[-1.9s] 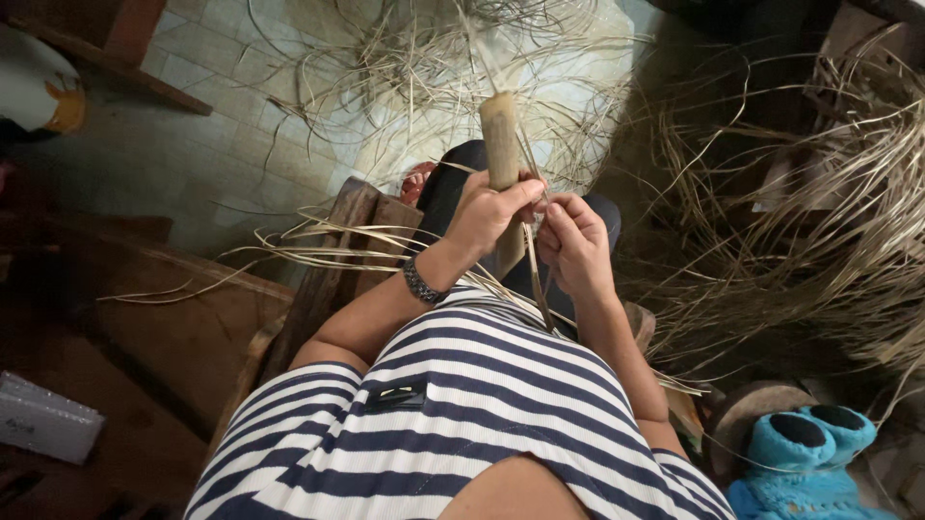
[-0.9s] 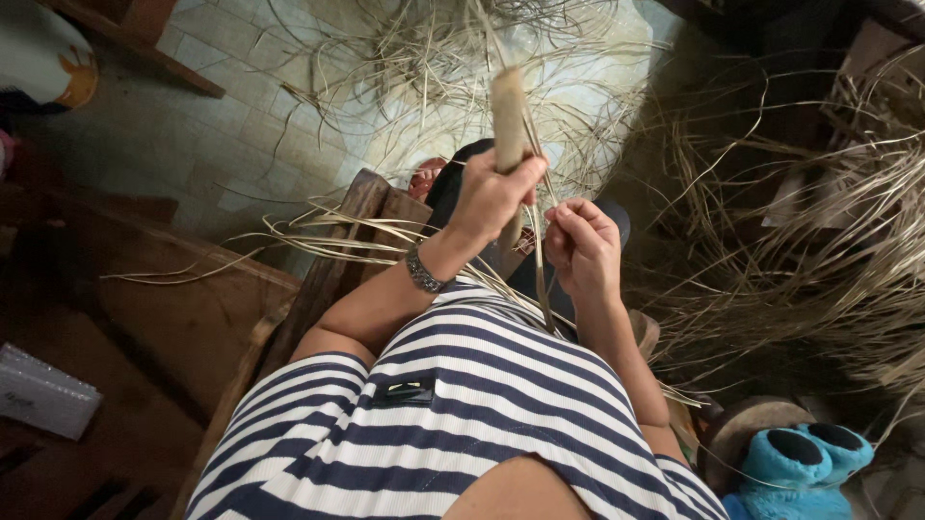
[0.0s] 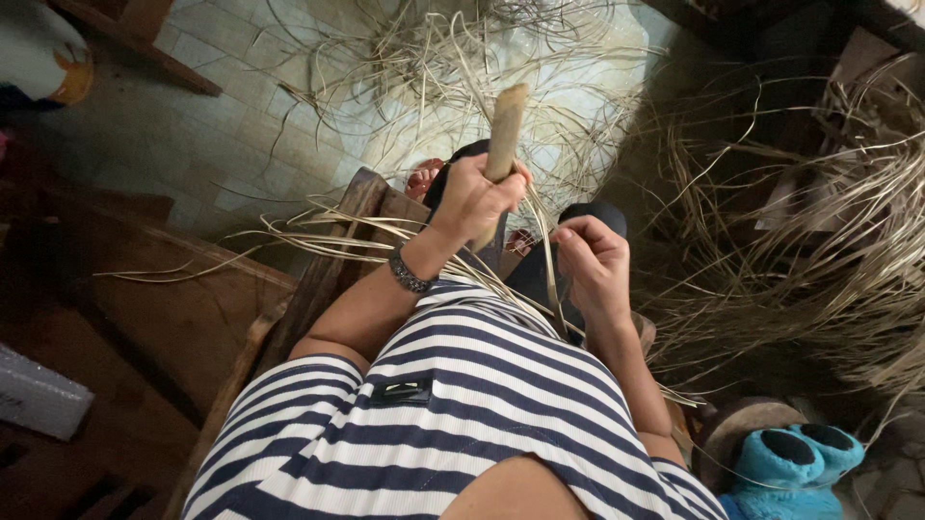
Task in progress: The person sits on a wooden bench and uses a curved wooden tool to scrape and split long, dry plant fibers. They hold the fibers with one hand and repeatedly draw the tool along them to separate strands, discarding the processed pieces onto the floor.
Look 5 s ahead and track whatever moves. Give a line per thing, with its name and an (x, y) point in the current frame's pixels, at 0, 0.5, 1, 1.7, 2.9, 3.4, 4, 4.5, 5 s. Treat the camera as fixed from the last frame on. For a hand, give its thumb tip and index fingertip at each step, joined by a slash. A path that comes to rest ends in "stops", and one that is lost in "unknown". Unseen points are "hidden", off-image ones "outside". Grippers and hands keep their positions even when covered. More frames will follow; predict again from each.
flat curved wooden scraping tool: (497, 173) (523, 196) (511, 190) (510, 195) (512, 190) (491, 168) (426, 115) (522, 191) (478, 152)
long dry plant fiber strand: (543, 224) (555, 208) (554, 202) (539, 213) (551, 215) (541, 218) (579, 218) (554, 208) (550, 209)
left hand: (529, 183)/(532, 179) (565, 198)/(553, 197) (544, 200)/(541, 197) (539, 211)/(533, 210) (547, 205)/(539, 205) (527, 184)/(524, 186) (461, 134)/(462, 157) (560, 203)/(552, 204) (519, 155)/(515, 165)
right hand: (561, 228)/(553, 231) (558, 207)/(551, 205) (561, 211)/(556, 208) (538, 220)/(540, 220) (554, 220)/(554, 218) (548, 226)/(546, 228) (594, 243)/(591, 243) (565, 217)/(562, 211) (562, 221)/(558, 217)

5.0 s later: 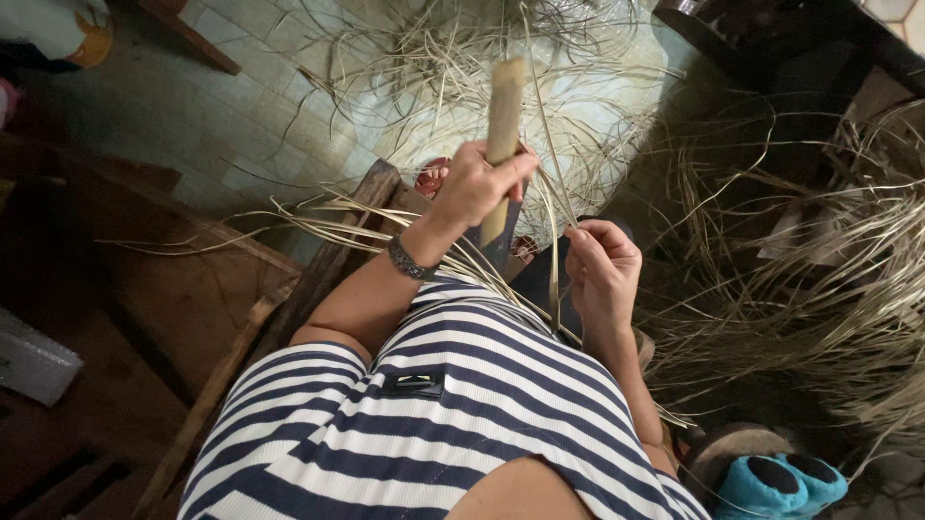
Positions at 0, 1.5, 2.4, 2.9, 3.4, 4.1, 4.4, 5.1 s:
flat curved wooden scraping tool: (500, 153) (518, 182) (546, 234) (540, 254) (541, 270) (533, 221) (527, 217) (518, 181)
long dry plant fiber strand: (565, 217) (576, 212) (590, 213) (574, 227) (595, 206) (556, 224) (558, 189) (557, 200)
left hand: (541, 160)/(535, 169) (557, 196)/(552, 201) (556, 249)/(547, 244) (543, 261)/(554, 253) (544, 277)/(546, 271) (551, 229)/(543, 237) (546, 221)/(537, 230) (532, 202)/(535, 176)
right hand: (576, 230)/(572, 226) (580, 222)/(578, 217) (578, 217)/(572, 214) (586, 201)/(578, 201) (622, 154)/(613, 154) (655, 120)/(602, 126) (551, 199)/(551, 197) (564, 206)/(554, 214)

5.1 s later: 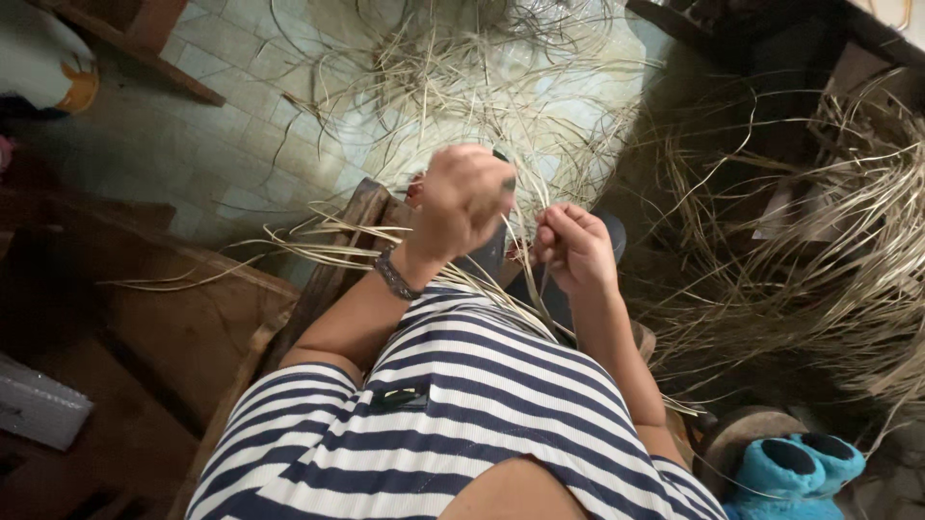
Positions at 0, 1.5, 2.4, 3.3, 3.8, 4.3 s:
flat curved wooden scraping tool: (500, 188) (545, 183) (460, 111) (521, 189) (509, 152) (523, 192)
long dry plant fiber strand: (542, 202) (564, 204) (628, 233) (564, 209) (552, 216) (559, 209)
left hand: (516, 207)/(516, 181) (578, 196)/(558, 199) (487, 95)/(455, 123) (565, 202)/(545, 214) (549, 152)/(527, 187) (565, 201)/(551, 203)
right hand: (551, 206)/(542, 215) (555, 219)/(562, 233) (632, 254)/(618, 256) (571, 215)/(558, 218) (560, 222)/(553, 219) (569, 214)/(560, 211)

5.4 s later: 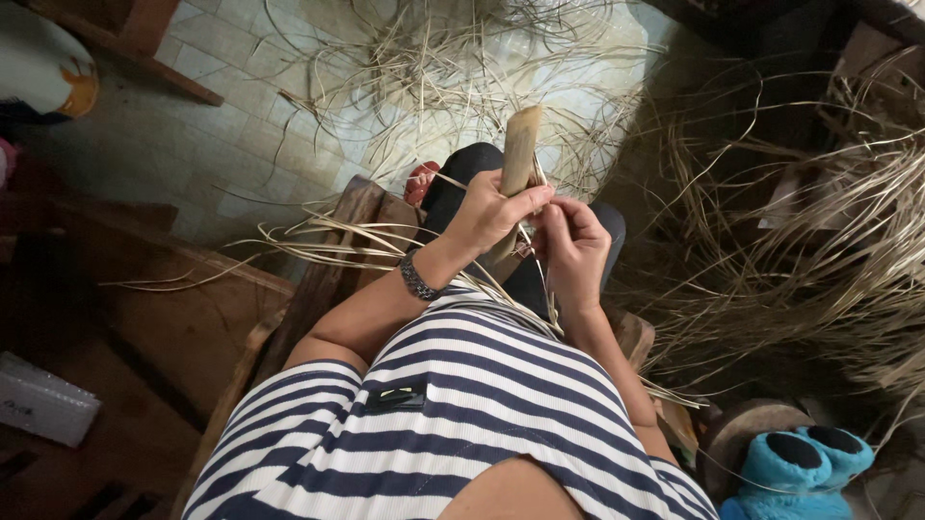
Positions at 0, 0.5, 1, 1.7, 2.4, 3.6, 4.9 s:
flat curved wooden scraping tool: (513, 189) (481, 140) (477, 132) (538, 167) hidden (379, 22) (541, 139)
long dry plant fiber strand: (546, 194) (540, 201) (550, 207) (572, 220) (666, 222) (636, 222) (570, 193)
left hand: (562, 192)/(549, 201) (529, 135)/(517, 150) (526, 117)/(511, 164) (570, 165)/(541, 178) unknown
right hand: (551, 206)/(546, 203) (533, 224)/(542, 205) (560, 214)/(551, 215) (579, 238)/(570, 241) (665, 249)/(669, 265) (642, 248)/(636, 243) (590, 211)/(592, 182)

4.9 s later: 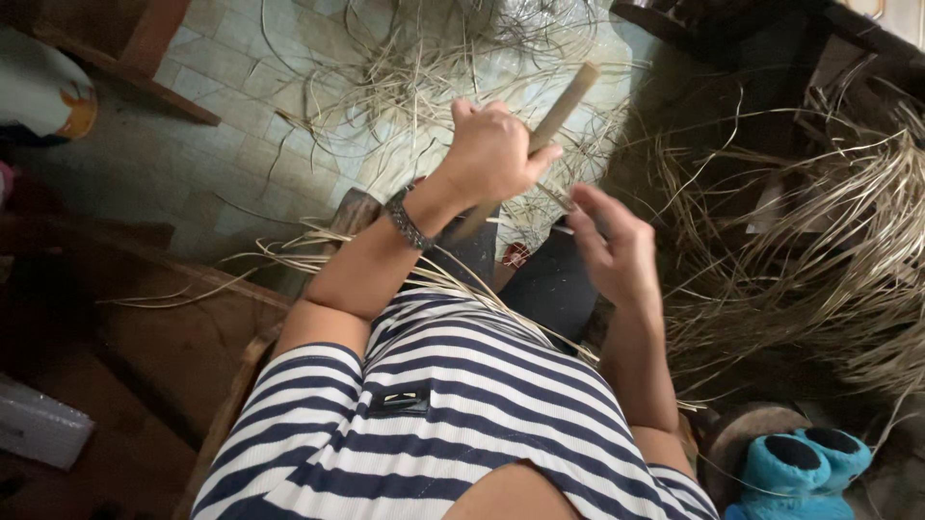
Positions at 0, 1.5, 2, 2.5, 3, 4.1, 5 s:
flat curved wooden scraping tool: (530, 147) (520, 189) (507, 180) (511, 191) (508, 186) (519, 197) (488, 155)
long dry plant fiber strand: (559, 199) (552, 206) (544, 200) (540, 199) (540, 206) (555, 211) (563, 221)
left hand: (562, 150)/(518, 168) (559, 199)/(549, 201) (545, 185)/(540, 190) (542, 192)/(542, 194) (545, 192)/(539, 199) (555, 210)/(553, 200) (517, 174)/(520, 178)
right hand: (580, 215)/(581, 188) (560, 208)/(557, 210) (558, 207)/(551, 207) (549, 207)/(546, 206) (545, 211)/(543, 211) (564, 214)/(563, 211) (570, 233)/(569, 231)

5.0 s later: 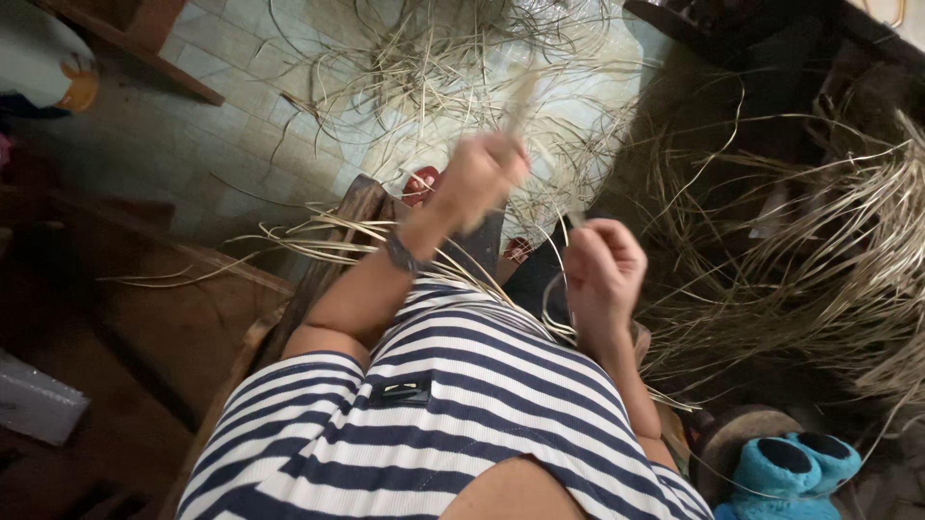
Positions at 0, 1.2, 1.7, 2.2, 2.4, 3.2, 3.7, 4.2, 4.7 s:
flat curved wooden scraping tool: (500, 147) (534, 188) (512, 160) (472, 89) (488, 95) (539, 184) (424, 58) (538, 228) (446, 85)
long dry plant fiber strand: (574, 217) (564, 204) (550, 204) (550, 209) (559, 211) (553, 215) (576, 228) (568, 224) (579, 216)
left hand: (529, 168)/(531, 171) (570, 187)/(571, 188) (545, 153)/(550, 158) (509, 76)/(511, 87) (522, 98)/(496, 126) (568, 190)/(532, 194) (443, 55)/(410, 73) (574, 226)/(575, 207) (472, 71)/(451, 78)
right hand: (580, 229)/(579, 227) (567, 208)/(567, 208) (553, 218)/(554, 219) (563, 230)/(558, 235) (566, 219)/(562, 222) (558, 223)/(553, 224) (596, 248)/(595, 252) (570, 216)/(569, 234) (592, 234)/(586, 236)

